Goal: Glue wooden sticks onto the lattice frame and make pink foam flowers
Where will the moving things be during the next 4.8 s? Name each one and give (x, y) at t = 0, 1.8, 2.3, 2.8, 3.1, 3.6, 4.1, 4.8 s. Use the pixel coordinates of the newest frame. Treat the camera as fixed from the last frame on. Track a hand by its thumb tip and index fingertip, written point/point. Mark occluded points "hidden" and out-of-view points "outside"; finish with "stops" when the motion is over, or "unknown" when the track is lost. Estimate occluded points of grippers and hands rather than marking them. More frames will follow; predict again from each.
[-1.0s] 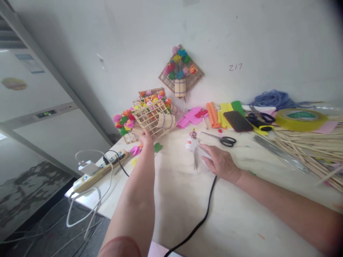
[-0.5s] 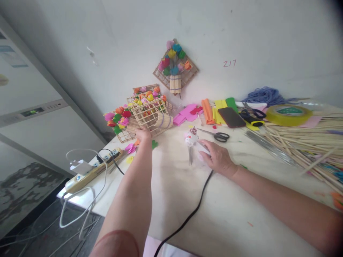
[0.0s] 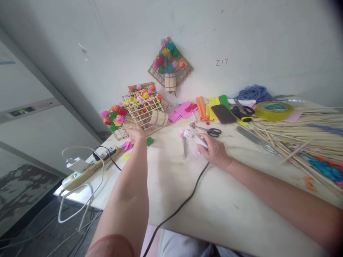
white hot glue gun: (194, 136) (211, 139) (200, 144) (186, 142) hidden hidden hidden (190, 143)
pale pink foam petal piece: hidden hidden (178, 112) (215, 122) (210, 127) (204, 133) (210, 135) (222, 143)
right hand: (199, 145)/(199, 135) (217, 149)/(217, 138) (206, 151)/(205, 139) (191, 154)/(189, 153) (210, 143)/(207, 141) (214, 132)/(213, 130) (217, 125)/(213, 132) (226, 141)/(225, 143)

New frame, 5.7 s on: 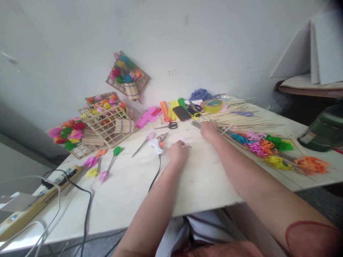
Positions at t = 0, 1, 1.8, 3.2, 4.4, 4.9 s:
thin wooden stick: hidden (199, 124) (206, 121) (186, 149) (183, 142) (183, 142)
left hand: (187, 146)/(184, 145) (185, 141)/(182, 137) (185, 140)/(184, 138) (177, 134)/(177, 135) (182, 136)/(183, 139) (183, 136)/(183, 139)
right hand: (202, 128)/(202, 128) (197, 127)/(197, 129) (209, 121)/(209, 123) (180, 138)/(181, 139) (181, 130)/(179, 132) (179, 133)/(178, 133)

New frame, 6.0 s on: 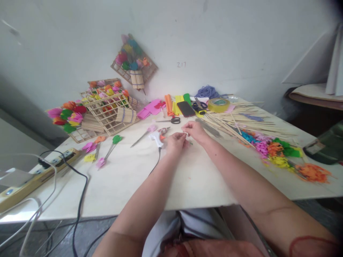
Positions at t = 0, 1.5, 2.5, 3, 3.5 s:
pale pink foam petal piece: (186, 133) (182, 137) (183, 130) stops
thin wooden stick: (185, 138) (183, 147) (186, 148) (185, 138) (185, 138)
left hand: (186, 134)/(186, 137) (180, 131)/(180, 132) (186, 133)/(186, 136) stops

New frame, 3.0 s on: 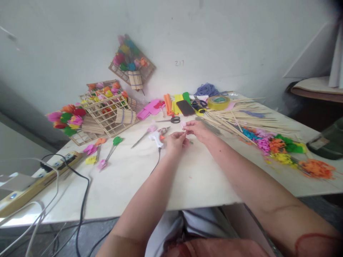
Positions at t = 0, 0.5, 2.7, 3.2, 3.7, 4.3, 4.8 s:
pale pink foam petal piece: (183, 126) (183, 127) (182, 127) (181, 127) (180, 125) (164, 114) (139, 117)
thin wooden stick: (185, 137) (185, 137) (185, 138) (185, 139) (183, 135) (169, 124) (145, 127)
left hand: (187, 133)/(187, 135) (187, 132)/(186, 135) (185, 129)/(184, 131) (185, 130)/(185, 131) (183, 129)/(182, 130) (168, 118)/(167, 117) (143, 122)/(141, 120)

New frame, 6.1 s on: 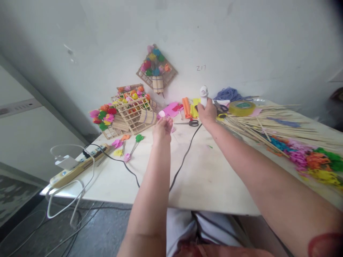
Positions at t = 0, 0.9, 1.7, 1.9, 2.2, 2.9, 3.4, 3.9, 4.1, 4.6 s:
white hot glue gun: (204, 96) (204, 119) (202, 125) (200, 126) (199, 126) (197, 126) stops
pale pink foam petal piece: (162, 114) (173, 120) (179, 126) stops
thin wooden stick: (170, 128) (174, 131) (178, 134) stops
left hand: (166, 118)/(165, 116) (175, 124)/(174, 125) (181, 130)/(181, 129) stops
right hand: (200, 104)/(204, 102) (195, 124)/(197, 123) (200, 126)/(196, 133) (198, 127)/(195, 135) (197, 127)/(195, 135) (195, 129)/(195, 137) stops

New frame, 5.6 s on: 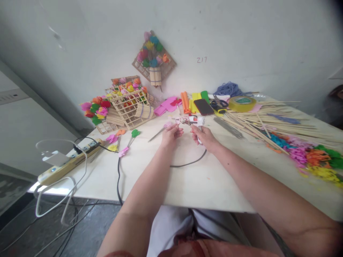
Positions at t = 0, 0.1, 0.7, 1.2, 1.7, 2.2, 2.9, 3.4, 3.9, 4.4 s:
white hot glue gun: (195, 121) (195, 121) (194, 121) (195, 121) (194, 122) (194, 122) (192, 124) (185, 131) (189, 133) (189, 133)
pale pink foam petal piece: (177, 121) (177, 121) (177, 121) (177, 121) (177, 121) (177, 121) (174, 120) (169, 114) (178, 115) (185, 118)
thin wooden stick: (176, 130) (176, 130) (176, 130) (176, 130) (176, 130) (176, 130) (174, 129) (171, 125) (178, 126) (184, 128)
left hand: (179, 126)/(179, 124) (179, 126)/(179, 125) (179, 125)/(179, 125) (179, 126)/(179, 125) (178, 125)/(178, 125) (178, 125)/(178, 124) (176, 124)/(176, 124) (171, 120)/(171, 119) (179, 122)/(179, 121) (186, 124)/(185, 123)
right hand: (192, 125)/(192, 132) (192, 125)/(192, 133) (192, 125)/(192, 133) (192, 125)/(191, 133) (191, 126)/(191, 133) (192, 126)/(191, 134) (190, 129)/(193, 127) (188, 135)/(189, 129) (195, 127)/(196, 127) (226, 124)/(228, 123)

